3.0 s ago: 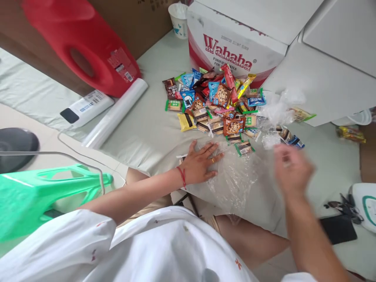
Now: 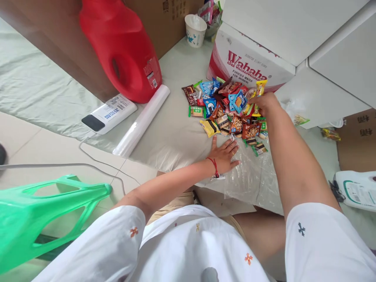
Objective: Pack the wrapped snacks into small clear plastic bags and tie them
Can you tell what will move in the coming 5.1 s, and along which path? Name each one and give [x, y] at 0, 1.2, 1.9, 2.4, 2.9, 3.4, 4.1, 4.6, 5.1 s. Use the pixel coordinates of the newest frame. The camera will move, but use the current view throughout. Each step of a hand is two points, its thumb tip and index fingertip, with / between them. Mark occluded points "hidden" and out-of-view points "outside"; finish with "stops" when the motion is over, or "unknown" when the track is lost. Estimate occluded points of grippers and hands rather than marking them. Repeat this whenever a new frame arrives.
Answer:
yellow snack packets: [257, 93] [261, 176] [257, 178] [261, 167] [261, 172] [266, 182] [258, 188] [259, 184] [256, 184]
clear plastic wrap sheet: [247, 172] [276, 183] [266, 181] [265, 166] [266, 172] [268, 183] [260, 191] [261, 185] [257, 185]
left hand: [241, 160]/[240, 148] [270, 154]/[270, 158] [264, 165]/[261, 164] [258, 144]/[256, 143] unknown
right hand: [256, 91]/[259, 98] [263, 189]/[258, 187] [272, 172]/[273, 176] [247, 182]/[243, 175] [249, 188]/[245, 184] [247, 192]/[245, 185] [252, 204]/[247, 197] [252, 182]/[252, 184] [239, 199]/[250, 183]

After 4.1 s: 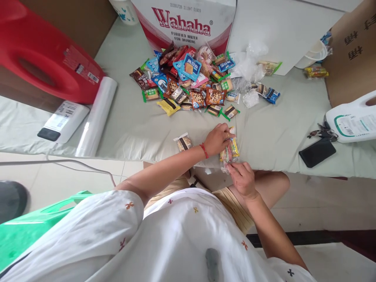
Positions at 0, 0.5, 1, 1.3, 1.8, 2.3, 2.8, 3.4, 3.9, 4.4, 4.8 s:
yellow snack packets: [230, 150] [226, 145] [224, 147] [222, 149] [229, 144] [239, 150] [236, 157] [249, 149] [259, 153] [337, 42] [331, 37]
clear plastic wrap sheet: [229, 152] [226, 145] [224, 147] [222, 149] [229, 144] [239, 150] [236, 157] [249, 149] [259, 153] [337, 42] [331, 37]
left hand: [229, 140]/[235, 137] [229, 156]/[234, 148] [228, 143]/[233, 146] [230, 139]/[233, 145] [219, 147]/[233, 138] [233, 147]/[245, 140] [225, 159]/[237, 150] [254, 158]/[257, 150] [232, 152]/[234, 147] [191, 154]/[192, 147] [189, 156]/[186, 165]
right hand: [231, 168]/[226, 163] [226, 147]/[228, 149] [217, 167]/[224, 149] [212, 161]/[224, 143] [230, 152]/[229, 140] [235, 151]/[235, 151] [240, 160]/[235, 148] [259, 155]/[269, 141] [260, 157]/[262, 155] [364, 56]/[358, 58] [270, 54]/[274, 43]

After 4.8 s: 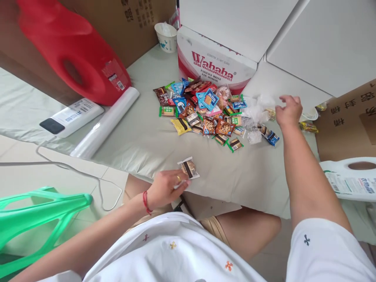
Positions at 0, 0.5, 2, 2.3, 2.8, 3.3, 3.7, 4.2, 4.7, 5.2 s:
clear plastic wrap sheet: [268, 100] [284, 114] [228, 178] [226, 175] [220, 188] [219, 191] [220, 191] [213, 187] [223, 185] [228, 189]
crumpled plastic wad: hidden [272, 120] [210, 150] stops
white and brown cracker packet: [189, 168] [185, 147] stops
left hand: [190, 182]/[184, 190] [196, 169]/[195, 172] [224, 179]/[217, 182] [213, 172]/[214, 172] [219, 171]/[215, 177] [218, 176]/[209, 186] [210, 168]/[200, 180] [209, 165]/[208, 172] [213, 179]/[206, 180] [221, 181]/[215, 184]
right hand: [275, 107]/[280, 100] [281, 122]/[285, 124] [235, 188]/[235, 189] [234, 190]/[234, 190] [231, 204]/[231, 202] [228, 203]/[238, 189] [241, 190]/[239, 189] [219, 193]/[217, 191] [242, 187]/[241, 188] [247, 187]/[246, 189]

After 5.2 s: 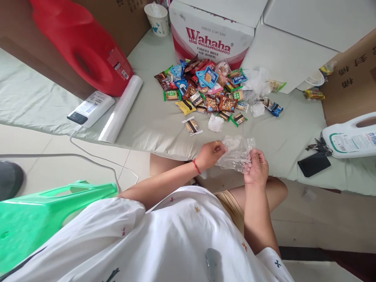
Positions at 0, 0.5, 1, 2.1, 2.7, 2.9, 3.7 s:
clear plastic wrap sheet: [236, 154] [229, 154] [229, 155] [230, 158] [227, 149] [226, 147] [232, 147]
left hand: [229, 149]/[224, 153] [215, 129]/[209, 135] [222, 146]/[220, 150] [214, 139]/[208, 147] [207, 136]/[206, 145] [200, 139]/[195, 140] [218, 149]/[220, 140]
right hand: [253, 149]/[253, 154] [258, 163]/[256, 165] [233, 150]/[235, 144] [261, 140]/[261, 142] [253, 137]/[256, 140] [256, 136]/[261, 140] [254, 154]/[252, 155]

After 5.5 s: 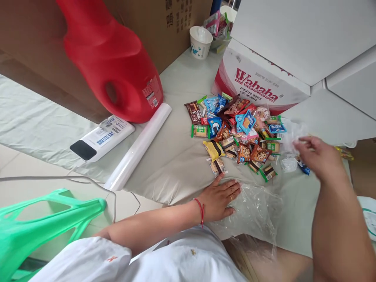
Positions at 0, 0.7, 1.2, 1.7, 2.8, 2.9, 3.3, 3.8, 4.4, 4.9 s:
clear plastic wrap sheet: [253, 211] [256, 214] [254, 204] [266, 208] [272, 219] [270, 218] [264, 208] [254, 208] [240, 204] [244, 205]
red snack packets: [237, 106] [235, 115] [285, 135] [254, 198] [261, 203] [258, 205] [253, 201] [252, 206] [243, 195] [243, 196]
left hand: [237, 212]/[242, 191] [237, 210]/[243, 191] [241, 206]/[246, 186] [242, 203]/[246, 180] [248, 182]/[243, 166] [246, 179]/[243, 168] [244, 181]/[243, 179] [244, 179]/[232, 182] [230, 186]/[227, 184] [230, 178]/[229, 178]

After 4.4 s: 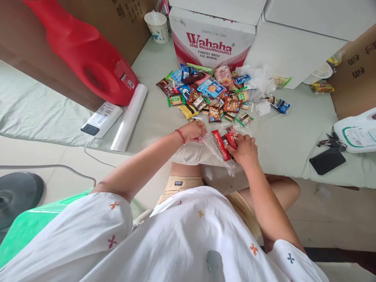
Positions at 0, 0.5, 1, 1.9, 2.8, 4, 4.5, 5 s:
clear plastic wrap sheet: [222, 149] [225, 148] [225, 150] [225, 151] [231, 148] stops
left hand: [209, 135]/[205, 133] [209, 130]/[207, 130] [211, 134]/[207, 134] [205, 136]/[195, 138] [207, 147]/[212, 149] [222, 126]/[222, 129] [227, 138]/[231, 139] [225, 134]/[229, 136]
right hand: [227, 144]/[237, 137] [218, 149]/[223, 137] [223, 154]/[222, 145] [223, 156]/[222, 147] [248, 156]/[244, 156] [239, 134]/[236, 136] [224, 156]/[225, 156] [236, 142]/[237, 146]

